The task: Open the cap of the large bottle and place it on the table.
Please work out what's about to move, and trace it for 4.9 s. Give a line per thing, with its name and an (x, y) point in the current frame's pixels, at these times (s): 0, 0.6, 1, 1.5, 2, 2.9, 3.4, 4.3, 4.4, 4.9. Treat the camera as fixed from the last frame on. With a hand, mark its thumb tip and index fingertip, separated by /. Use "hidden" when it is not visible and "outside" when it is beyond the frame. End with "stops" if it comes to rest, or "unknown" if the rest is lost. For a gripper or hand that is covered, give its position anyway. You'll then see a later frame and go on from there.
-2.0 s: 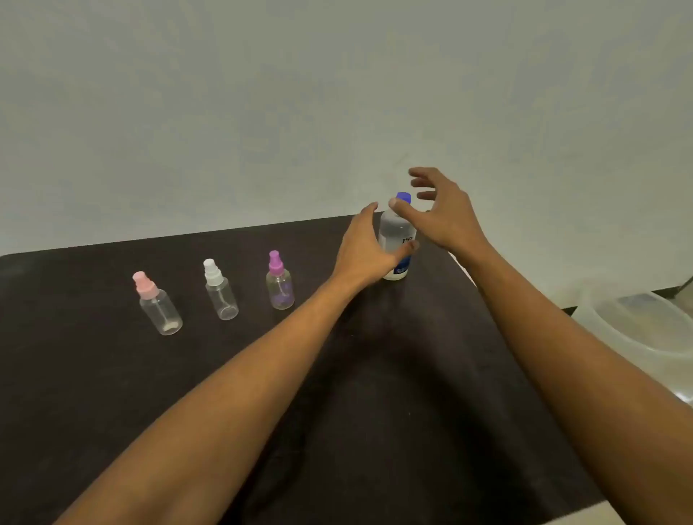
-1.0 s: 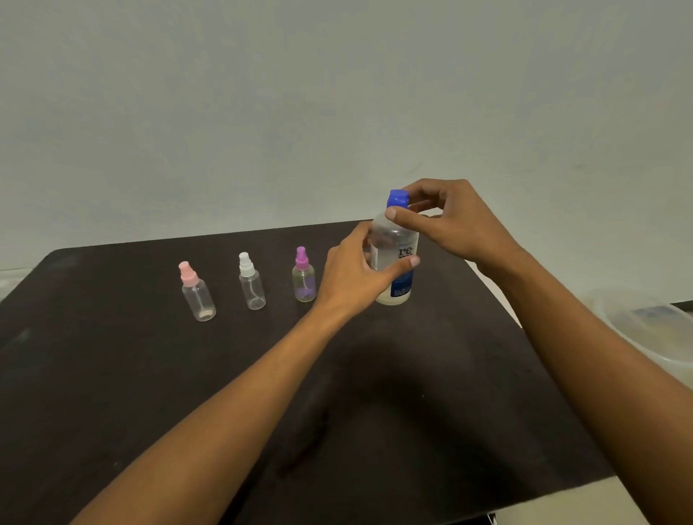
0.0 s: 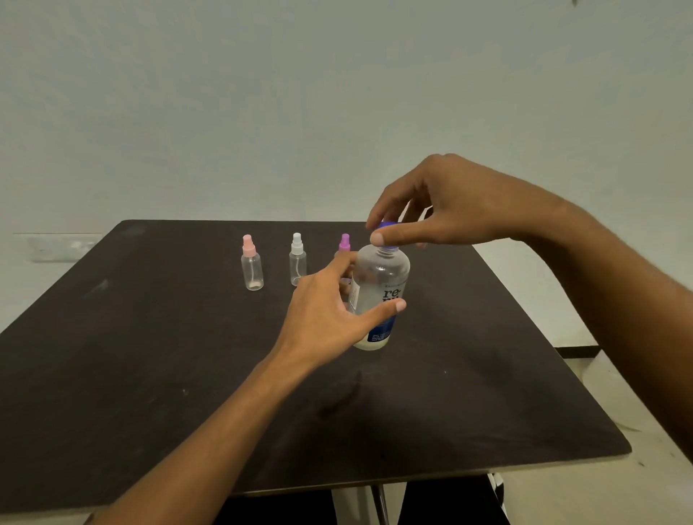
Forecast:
large clear bottle with blue label: (379, 294) (385, 296) (390, 297) (395, 298) (400, 297) (401, 292) (423, 277) (445, 257) (445, 257) (437, 260)
blue bottle cap: (388, 227) (398, 230) (406, 239) (410, 239) (413, 233) (461, 240) (481, 258) (472, 291) stops
left hand: (402, 299)/(365, 255) (411, 307)/(374, 257) (415, 307)/(379, 258) (422, 306)/(385, 257) (425, 306)/(389, 257) (424, 305)/(394, 260) (441, 287)/(415, 253) (461, 268)/(435, 245) (460, 270)/(435, 243) (402, 274)/(380, 235)
right hand: (373, 236)/(369, 229) (377, 244)/(362, 224) (402, 257)/(382, 244) (406, 259)/(387, 248) (398, 246)/(398, 240) (469, 245)/(469, 232) (489, 261)/(492, 252) (475, 293)/(478, 288) (475, 294)/(478, 288) (452, 276)/(459, 259)

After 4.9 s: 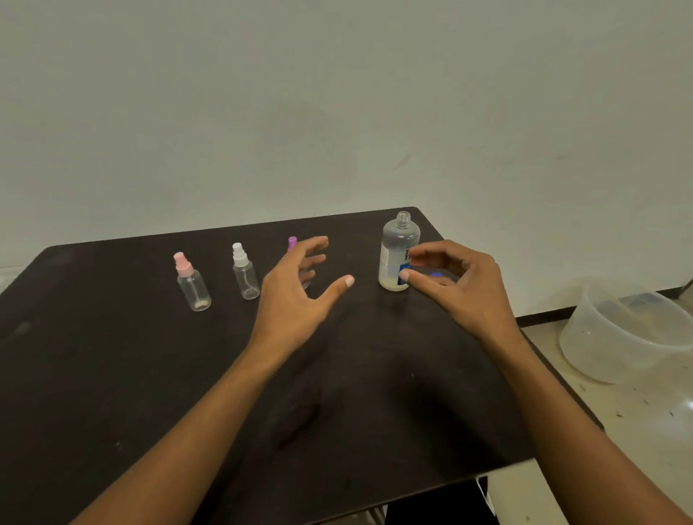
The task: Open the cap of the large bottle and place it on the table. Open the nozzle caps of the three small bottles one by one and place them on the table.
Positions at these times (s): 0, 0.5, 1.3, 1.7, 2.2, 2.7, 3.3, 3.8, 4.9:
small bottle with purple print: (297, 270) (297, 270) (298, 271) (294, 270) (299, 274) (298, 296) (294, 298) (297, 307) (292, 308)
purple spray nozzle: (292, 241) (292, 241) (293, 246) (295, 245) (298, 241) (297, 260) (293, 254) (296, 260) (297, 263)
left hand: (350, 280)/(323, 238) (307, 294)/(281, 255) (309, 276)/(297, 256) (304, 270)/(295, 255) (315, 275)/(301, 255) (317, 292)/(301, 267) (314, 293)/(291, 261) (317, 305)/(291, 273) (316, 313)/(291, 277)
right hand: (406, 275)/(412, 254) (357, 274)/(366, 254) (288, 260)/(299, 239) (289, 256)/(297, 246) (287, 255)/(300, 250) (307, 268)/(288, 271) (279, 267)/(290, 259) (270, 274)/(293, 264) (301, 283)/(284, 276)

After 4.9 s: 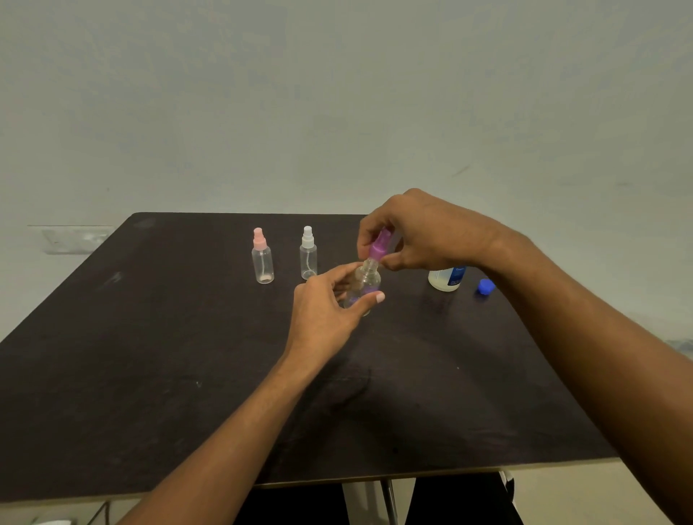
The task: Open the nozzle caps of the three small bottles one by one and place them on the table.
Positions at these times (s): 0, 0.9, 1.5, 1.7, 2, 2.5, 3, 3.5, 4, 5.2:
small bottle with purple print: (364, 286) (355, 294) (373, 310) (372, 312) stops
purple spray nozzle: (380, 245) (438, 266) (401, 353) (398, 354) (401, 353) (400, 353) (399, 352) (398, 347) stops
white spray nozzle: (307, 236) (307, 236) (307, 236) (307, 236) (307, 236) (307, 236) (307, 236) (307, 236) (307, 236) (313, 222)
left hand: (383, 294)/(362, 260) (373, 304)/(357, 277) (389, 322)/(374, 294) (389, 324)/(373, 297) (388, 328)/(372, 300) (388, 333)/(371, 297) (387, 335)/(365, 293) (333, 306)/(321, 253) (320, 268)/(288, 240) (321, 252)/(303, 239)
right hand: (376, 264)/(362, 256) (425, 275)/(437, 265) (391, 340)/(402, 339) (390, 339)/(400, 340) (391, 338)/(400, 339) (391, 337)/(399, 337) (393, 333)/(402, 331) (392, 266)/(395, 258) (336, 231)/(342, 222) (302, 232)/(313, 231)

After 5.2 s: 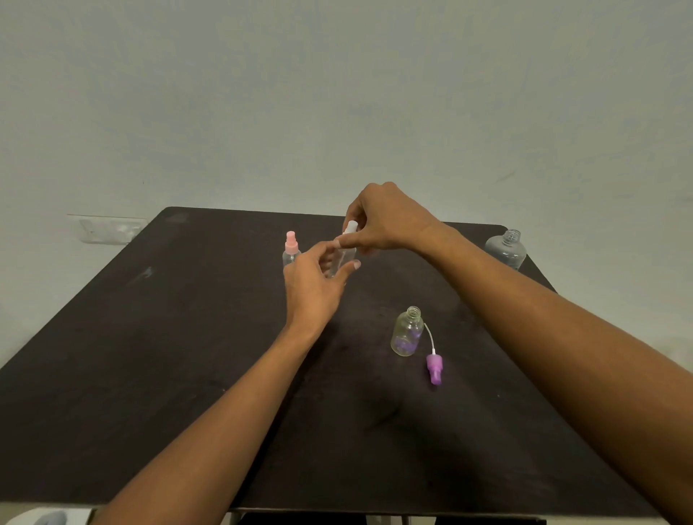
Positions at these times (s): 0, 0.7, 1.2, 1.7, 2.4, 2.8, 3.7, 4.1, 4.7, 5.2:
small clear bottle: (343, 262) (345, 276) (346, 279) (346, 285) (346, 285) (345, 287) (340, 287) (334, 303) (341, 323) (339, 325)
white spray nozzle: (351, 229) (356, 238) (357, 242) (358, 252) (363, 244) (390, 225) (429, 259) (404, 310) (366, 363) (367, 362)
left hand: (357, 262)/(338, 246) (361, 278)/(341, 252) (363, 279)/(346, 253) (366, 286)/(347, 261) (365, 286)/(343, 258) (361, 290)/(344, 263) (357, 292)/(341, 267) (350, 309)/(337, 284) (353, 332)/(343, 312) (350, 337)/(340, 315)
right hand: (339, 240)/(350, 239) (330, 244)/(345, 236) (333, 257)/(337, 242) (350, 269)/(335, 255) (358, 261)/(345, 255) (375, 243)/(369, 230) (413, 257)/(424, 252) (388, 309)/(399, 303) (350, 355)/(368, 360) (349, 353)/(366, 357)

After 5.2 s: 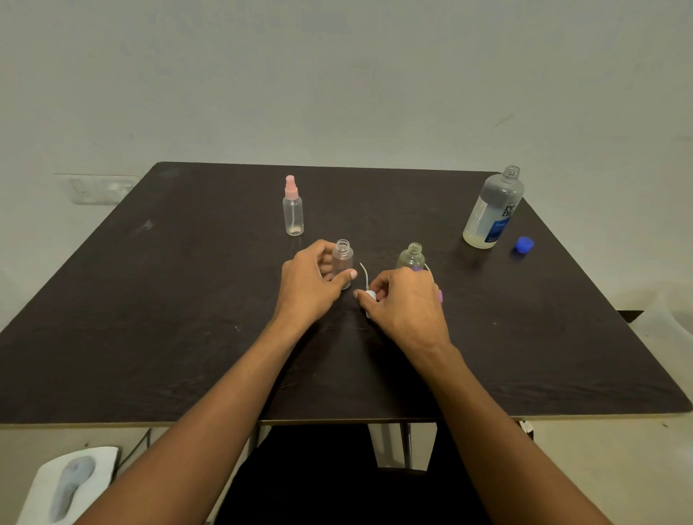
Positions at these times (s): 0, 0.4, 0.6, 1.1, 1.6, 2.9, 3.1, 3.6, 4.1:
small clear bottle: (293, 215) (293, 215) (293, 215) (293, 215) (293, 215) (277, 204) (271, 217) (284, 229) (285, 225)
pink spray nozzle: (290, 186) (290, 186) (290, 186) (290, 186) (290, 186) (278, 162) (268, 169) (278, 172) (284, 165)
left hand: (353, 274)/(343, 255) (355, 278)/(341, 249) (356, 277)/(339, 248) (337, 225)/(319, 197) (306, 208)/(285, 176) (290, 205)/(269, 185) (284, 219)/(262, 191) (293, 228)/(278, 187) (295, 227)/(277, 189)
right hand: (353, 290)/(369, 294) (352, 290)/(371, 293) (353, 289)/(371, 290) (397, 223)/(404, 205) (344, 189)/(353, 178) (269, 174)/(274, 167) (257, 181)/(265, 176) (267, 193)/(268, 186) (256, 184)/(283, 183)

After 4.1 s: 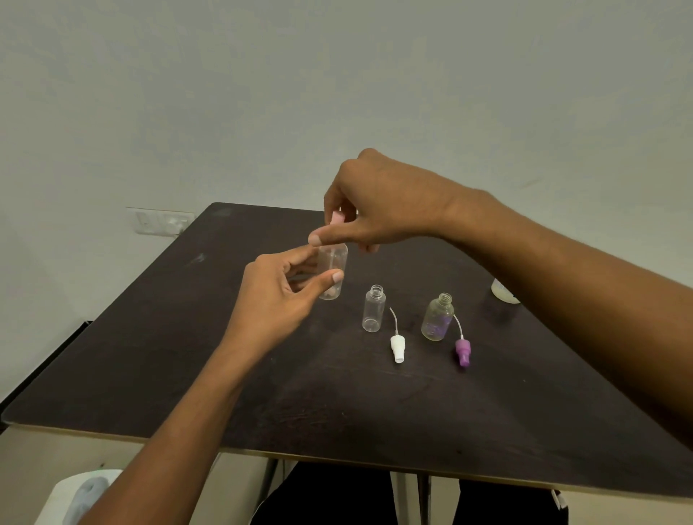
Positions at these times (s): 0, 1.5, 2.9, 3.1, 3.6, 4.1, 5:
small clear bottle: (330, 271) (324, 277) (312, 307) stops
pink spray nozzle: (337, 221) (343, 216) (329, 338) (330, 336) (330, 337) (326, 338) (317, 343)
left hand: (340, 273)/(326, 239) (334, 287)/(323, 255) (321, 316)/(313, 295) (319, 315)/(313, 291) (322, 327)/(313, 292) (323, 328)/(314, 293) (317, 316)/(300, 273)
right hand: (312, 236)/(334, 235) (342, 231)/(328, 227) (318, 338)/(332, 332) (318, 331)/(329, 324) (317, 328)/(328, 322) (313, 328)/(324, 321) (319, 321)/(336, 310)

